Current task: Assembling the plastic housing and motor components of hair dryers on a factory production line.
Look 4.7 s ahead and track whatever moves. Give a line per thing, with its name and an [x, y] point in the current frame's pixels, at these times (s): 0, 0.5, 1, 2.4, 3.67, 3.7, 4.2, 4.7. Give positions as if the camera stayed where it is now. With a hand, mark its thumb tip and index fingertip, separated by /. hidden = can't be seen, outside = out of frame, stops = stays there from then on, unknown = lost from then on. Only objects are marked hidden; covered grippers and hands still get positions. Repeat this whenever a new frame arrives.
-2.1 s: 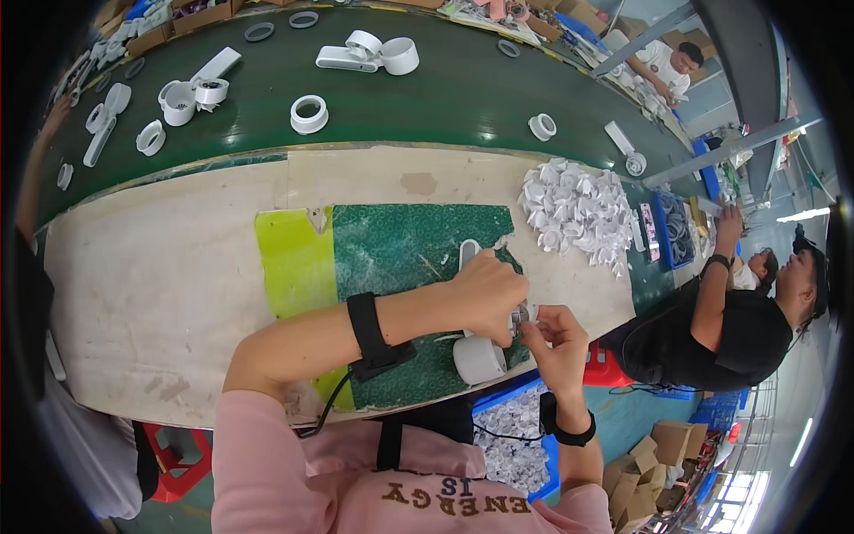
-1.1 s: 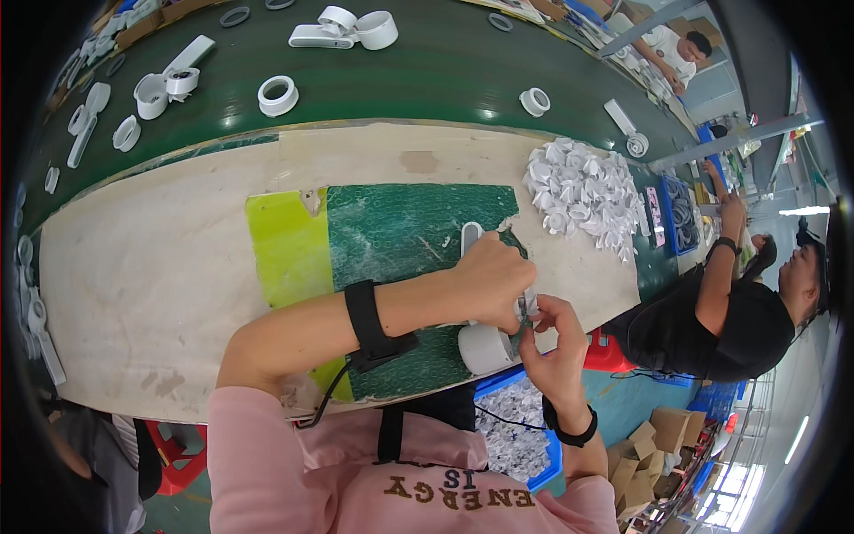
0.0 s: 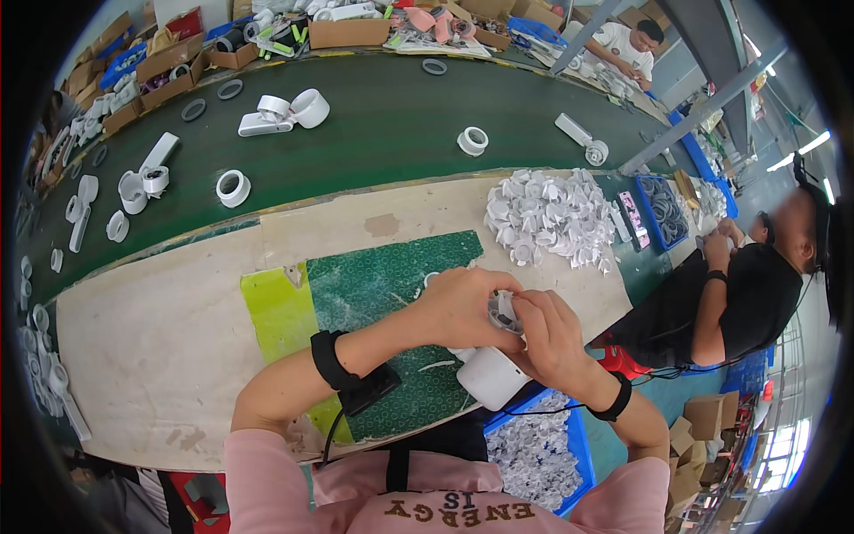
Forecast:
white hair dryer housing: [490, 354] [493, 355] [493, 355] [287, 138] [259, 135] stops
white hair dryer housing: [584, 142] [584, 142] [584, 142] [584, 142] [575, 145] [574, 145] [618, 179] [530, 300]
small white plastic impeller: [506, 310] [508, 311] [508, 313] [325, 109] hidden hidden hidden hidden
left hand: [516, 349]/[515, 301] [517, 347]/[519, 299] [516, 345]/[509, 298] [326, 129]/[327, 95] [565, 155]/[544, 129] [564, 152]/[543, 127] [572, 142]/[549, 141] [512, 345]/[508, 299]
right hand: [507, 340]/[517, 300] [507, 341]/[516, 307] [514, 337]/[522, 298] [570, 306]/[571, 303] [564, 321]/[571, 314] [564, 320]/[572, 314] [572, 311]/[573, 310] [477, 348]/[508, 297]

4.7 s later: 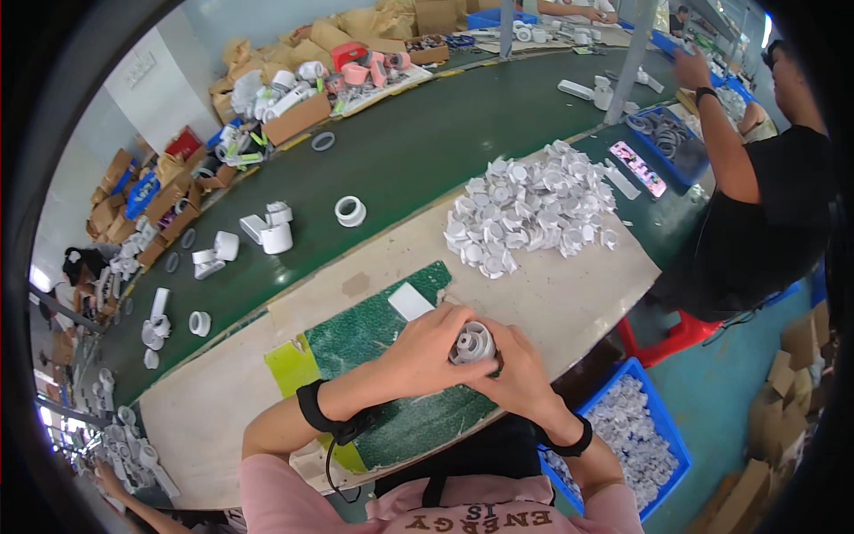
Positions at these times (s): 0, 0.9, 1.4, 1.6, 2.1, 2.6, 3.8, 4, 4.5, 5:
white hair dryer housing: [451, 331] [441, 343] [435, 357] [433, 361] [436, 362] [434, 363] [432, 369] [433, 369] [430, 368] [439, 360]
small white plastic impeller: hidden [527, 260] [500, 355] [492, 364] [491, 369] [484, 374] [460, 370] [459, 370] [458, 372] [475, 367]
left hand: [488, 368]/[477, 322] [490, 386]/[482, 337] [481, 405]/[475, 345] [477, 410]/[476, 353] [478, 408]/[472, 359] [479, 406]/[472, 361] [475, 403]/[460, 361] [473, 402]/[460, 363] [473, 399]/[460, 361] [488, 383]/[475, 352]
right hand: [461, 375]/[478, 319] [521, 268]/[536, 259] [502, 366]/[514, 363] [496, 375]/[494, 351] [501, 375]/[497, 356] [499, 395]/[481, 363] [469, 395]/[463, 360] [469, 395]/[459, 359] [472, 395]/[459, 360] [482, 381]/[463, 357]

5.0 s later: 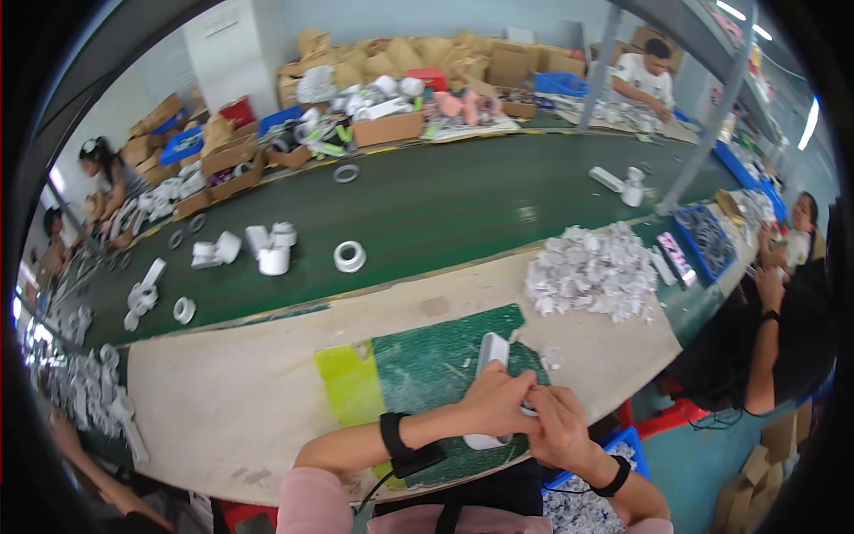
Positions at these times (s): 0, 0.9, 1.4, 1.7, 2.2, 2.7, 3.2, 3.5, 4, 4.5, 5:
white hair dryer housing: [496, 394] [504, 373] [452, 400] [447, 400] [446, 397] [435, 387] [370, 237] [339, 201] stops
white hair dryer housing: [623, 186] [623, 186] [623, 186] [623, 186] [623, 186] [623, 186] [623, 186] [623, 186] [617, 195] [603, 197] [633, 200]
left hand: [534, 422]/[526, 392] [546, 394]/[544, 378] [502, 415]/[515, 393] [498, 420]/[512, 396] [500, 421]/[511, 396] [493, 411]/[502, 384] [407, 245]/[415, 224] [379, 209]/[401, 174] [596, 204]/[583, 170] [594, 207]/[574, 182] [583, 194]/[569, 174]
right hand: [534, 418]/[530, 393] [531, 393]/[554, 376] [503, 418]/[523, 391] [501, 424]/[520, 398] [506, 419]/[524, 395] [510, 414]/[534, 388] [622, 367]/[635, 351] [630, 331]/[655, 309] [637, 333]/[650, 321] [633, 331]/[647, 326] [640, 328]/[652, 326]

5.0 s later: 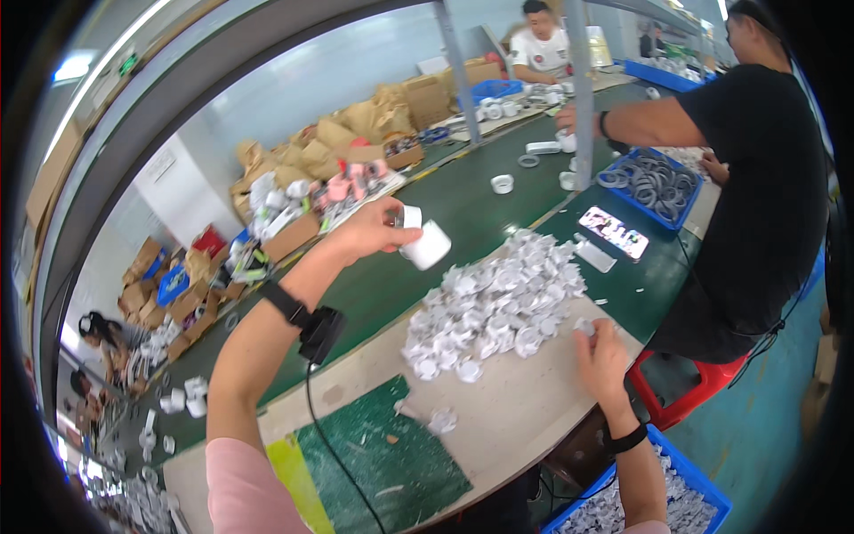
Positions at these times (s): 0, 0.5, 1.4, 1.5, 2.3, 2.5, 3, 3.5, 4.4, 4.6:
white hair dryer housing: [416, 238] [339, 441] [362, 463] [362, 463] [352, 466] [354, 466] [354, 464] [356, 461] [364, 462] [370, 463]
small white plastic impeller: [584, 327] [515, 415] [434, 475] [433, 477] [418, 485] [419, 486] [415, 487] [417, 478] stops
left hand: [420, 237]/[413, 218] [399, 469]/[410, 430] [421, 501]/[416, 475] [421, 501]/[416, 476] [419, 508]/[423, 464] [421, 508]/[425, 467] [422, 509]/[424, 474] [422, 504]/[423, 472] stops
right hand: [580, 336]/[596, 327] [510, 426]/[524, 398] [452, 486]/[439, 453] [452, 487]/[439, 455] [446, 495]/[423, 466] [448, 496]/[425, 469] [438, 510]/[419, 471] [435, 504]/[427, 469] [434, 493]/[424, 469] [435, 493]/[428, 470]

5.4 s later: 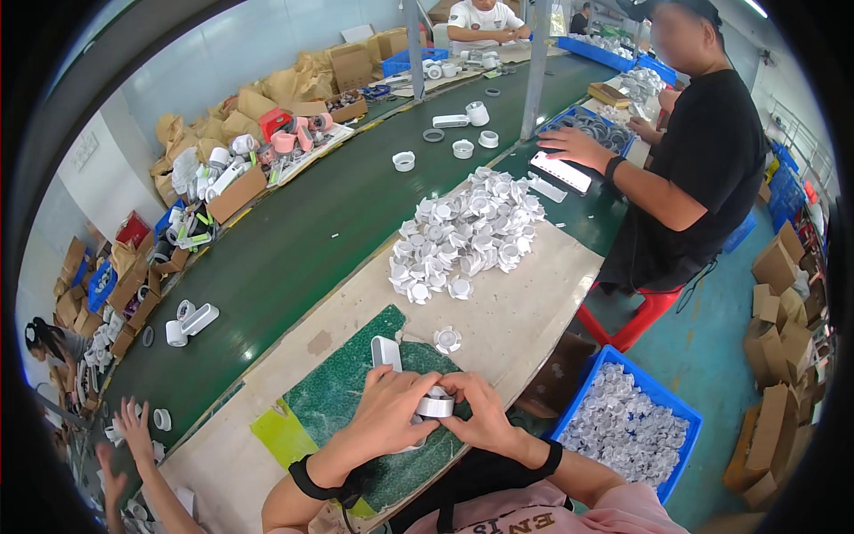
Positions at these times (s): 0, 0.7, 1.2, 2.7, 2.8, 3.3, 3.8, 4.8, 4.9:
white hair dryer housing: [410, 388] [394, 404] [397, 414] [250, 300] stops
left hand: [435, 427]/[436, 383] [416, 407]/[423, 393] [414, 420]/[422, 403] [397, 195]/[396, 173] [405, 192]/[401, 172] [383, 282]/[372, 255] [399, 329]/[397, 282] [423, 325]/[408, 284] [425, 327]/[410, 286]
right hand: [441, 412]/[444, 383] [438, 417]/[442, 387] [439, 424]/[440, 395] [530, 342]/[528, 333] [533, 343]/[529, 333] [536, 336]/[529, 326] [513, 342]/[511, 327] [458, 161]/[457, 145] [457, 159]/[456, 142]

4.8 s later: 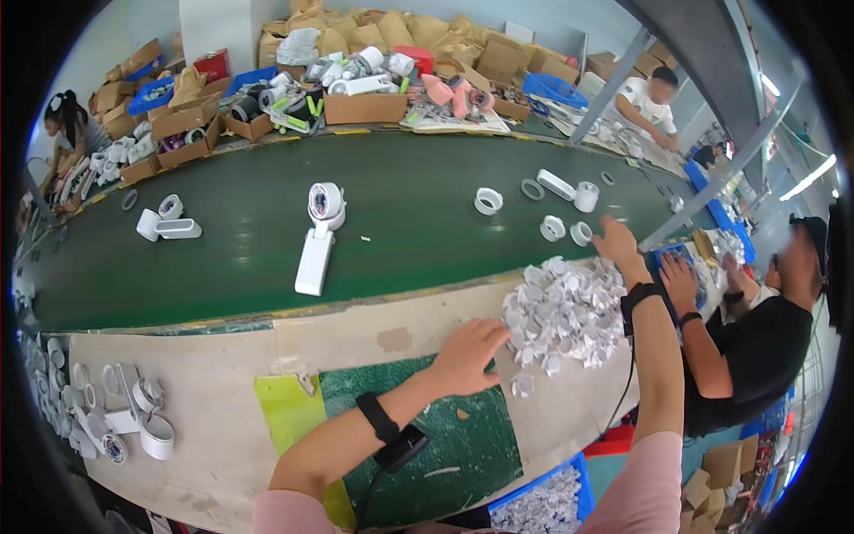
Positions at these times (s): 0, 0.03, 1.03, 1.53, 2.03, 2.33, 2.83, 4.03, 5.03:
white hair dryer housing: [572, 192] [572, 192] [554, 187] [521, 353] [450, 371] [424, 358] [458, 365] [482, 383] [499, 399]
small white plastic impeller: [523, 384] [523, 384] [523, 384] [523, 384] [523, 384] [523, 384] [526, 393] [514, 439] [500, 461]
left hand: [493, 371]/[508, 329] [494, 374]/[508, 332] [495, 378]/[508, 329] [485, 384]/[520, 345] [483, 374]/[508, 379] [450, 340]/[482, 367] [477, 375]/[501, 389] [507, 426]/[512, 414] [507, 444]/[515, 433]
right hand: [592, 237]/[599, 222] [590, 233]/[597, 218] [572, 212]/[569, 204] [519, 412]/[526, 362] [481, 427]/[493, 381] [532, 387]/[545, 369] [518, 411]/[533, 380] [498, 453]/[527, 419] [506, 462]/[528, 449]

